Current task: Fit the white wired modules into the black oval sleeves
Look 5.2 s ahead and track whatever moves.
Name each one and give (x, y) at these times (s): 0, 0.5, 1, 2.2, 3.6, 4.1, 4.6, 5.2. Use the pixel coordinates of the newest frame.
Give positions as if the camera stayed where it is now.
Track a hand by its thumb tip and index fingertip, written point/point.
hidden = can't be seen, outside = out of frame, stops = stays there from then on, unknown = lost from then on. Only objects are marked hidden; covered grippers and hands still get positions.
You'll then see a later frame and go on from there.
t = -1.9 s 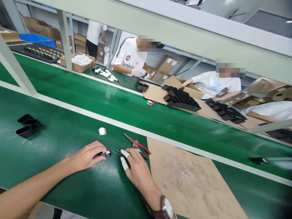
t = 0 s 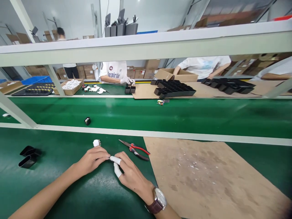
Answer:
black oval sleeve: (27, 162) (27, 162) (27, 162) (90, 155) (90, 161) (90, 161) (92, 160) (89, 160)
white wired module: (97, 143) (97, 143) (97, 143) (103, 158) (95, 162) (95, 161) (96, 159) (92, 158)
left hand: (107, 160)/(112, 159) (71, 202)/(67, 204) outside/(26, 209) (97, 165)/(95, 149) (98, 166)/(99, 156) (98, 167)/(100, 157) (98, 167)/(101, 157) (101, 171)/(102, 160)
right hand: (117, 163)/(108, 157) (125, 156)/(118, 152) (109, 159)/(104, 154) (106, 163)/(101, 152) (104, 169)/(99, 157) (104, 168)/(98, 156) (105, 168)/(99, 157) (98, 174)/(99, 168)

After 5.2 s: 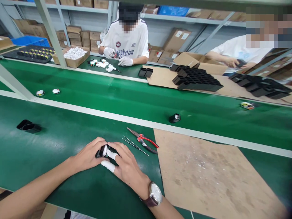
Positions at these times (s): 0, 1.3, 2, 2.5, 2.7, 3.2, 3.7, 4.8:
black oval sleeve: (101, 152) (105, 140) (122, 101) stops
black oval sleeve: (31, 127) (31, 127) (31, 127) (31, 127) (31, 127) (31, 127) (26, 131) (100, 147)
white wired module: (105, 151) hidden (122, 98) stops
white wired module: (40, 92) (40, 92) (40, 92) (40, 92) (40, 92) (40, 92) (91, 115) (111, 165)
white wired module: (56, 91) (56, 91) (56, 91) (90, 97) (95, 106) (88, 127) stops
left hand: (107, 158)/(109, 147) (98, 134)/(96, 134) (86, 100)/(83, 92) (94, 99)/(90, 97) (98, 109)/(97, 105) (78, 126)/(77, 115) (23, 135)/(25, 137) (105, 157)/(102, 149)
right hand: (105, 162)/(107, 157) (115, 155)/(111, 155) (120, 160)/(110, 154) (115, 155)/(110, 151) (119, 157)/(111, 154) (115, 154)/(109, 152) (99, 117)/(97, 110) (120, 157)/(112, 141)

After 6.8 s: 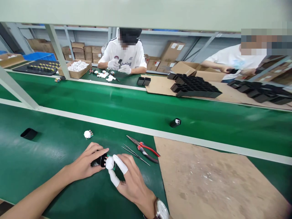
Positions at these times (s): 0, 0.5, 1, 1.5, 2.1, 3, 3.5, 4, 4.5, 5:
white wired module: (109, 163) (109, 162) (110, 162) (112, 162) (110, 161) (107, 161) (106, 160) (101, 156) (100, 158) (99, 157)
metal tweezers: (136, 155) (136, 155) (136, 155) (136, 155) (136, 155) (136, 155) (136, 155) (130, 157) (119, 158) hidden
left hand: (103, 164)/(110, 150) (105, 166)/(110, 153) (105, 165)/(110, 153) (106, 165)/(111, 153) (106, 165)/(109, 152) (105, 167)/(110, 154) (107, 170)/(110, 154) (101, 161)/(105, 150) (101, 162)/(103, 150) (101, 163)/(103, 150)
right hand: (115, 169)/(113, 156) (115, 168)/(111, 153) (115, 168)/(111, 153) (120, 169)/(112, 157) (118, 169)/(113, 165) (116, 169)/(112, 168) (107, 174)/(105, 165) (130, 158)/(124, 154) (119, 163)/(112, 161) (113, 160)/(109, 164)

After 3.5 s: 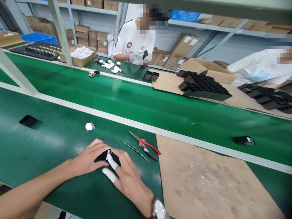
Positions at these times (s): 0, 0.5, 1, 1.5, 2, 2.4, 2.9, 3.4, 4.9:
black oval sleeve: (103, 156) (98, 158) (92, 160) (88, 157) (90, 156) (88, 156) (89, 157) (95, 154) (87, 152)
white wired module: (109, 155) (99, 156) (93, 158) (88, 155) (91, 153) (92, 154) (91, 155) (96, 153) hidden
metal tweezers: (137, 151) (131, 152) (119, 153) hidden hidden hidden (128, 152) (125, 152) (126, 144)
left hand: (108, 164)/(112, 149) (102, 155)/(107, 144) (102, 156)/(105, 144) (102, 157)/(105, 143) (103, 157)/(104, 145) (103, 156)/(104, 145) (102, 158)/(105, 152) (102, 156)/(104, 156) (98, 141)/(99, 143)
right hand: (108, 168)/(107, 160) (132, 154)/(125, 149) (121, 158)/(113, 156) (115, 154)/(111, 158) (115, 155)/(112, 160) (116, 156)/(112, 161) (127, 153)/(122, 149) (131, 157)/(123, 152) (126, 145)/(122, 139)

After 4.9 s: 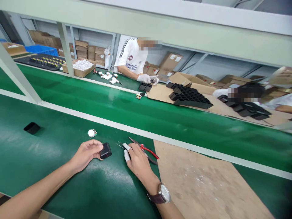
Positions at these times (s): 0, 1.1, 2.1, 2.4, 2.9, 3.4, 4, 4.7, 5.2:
black oval sleeve: (105, 151) (191, 137) stops
black oval sleeve: (32, 128) (32, 128) (89, 144) (103, 151) (104, 151) (98, 155) (104, 155) (105, 157) (106, 157)
white wired module: (92, 133) (92, 133) (115, 156) (117, 159) (116, 154) (114, 157) (111, 159) stops
left hand: (103, 146)/(104, 149) (84, 119)/(82, 108) (92, 148)/(96, 137) (110, 161)/(109, 145) (103, 160)/(108, 140) (100, 169)/(105, 144) (106, 160)/(111, 148) (107, 161)/(113, 150) (110, 163)/(114, 151)
right hand: (128, 150)/(124, 145) (134, 155)/(128, 150) (123, 159)/(112, 147) (118, 167)/(114, 153) (120, 157)/(117, 148) (117, 160)/(115, 149) (117, 165)/(115, 152) (117, 164)/(114, 148) (119, 164)/(114, 149)

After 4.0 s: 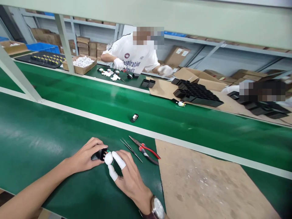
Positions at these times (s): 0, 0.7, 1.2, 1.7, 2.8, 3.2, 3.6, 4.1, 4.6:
black oval sleeve: (101, 154) (103, 156) (104, 157) (103, 157) (110, 153) (103, 153) (101, 153) (101, 153) (103, 155)
white wired module: (109, 158) (108, 158) (108, 158) (106, 156) (105, 149) (105, 150) (105, 151) stops
metal tweezers: (132, 150) (132, 150) (132, 150) (132, 150) (126, 149) (119, 155) (115, 154) (113, 155) (121, 151)
left hand: (103, 159)/(109, 147) (104, 160)/(111, 149) (107, 162)/(112, 150) (107, 163)/(111, 151) (104, 155)/(109, 142) (102, 155)/(106, 143) (101, 155)/(106, 143) (101, 156)/(105, 144) (102, 157)/(108, 154)
right hand: (114, 165)/(112, 152) (114, 164)/(111, 147) (116, 163)/(111, 148) (107, 167)/(107, 161) (131, 155)/(126, 150) (126, 160)/(121, 162) (121, 157)/(115, 157) (116, 157)/(114, 161) (125, 155)/(120, 149)

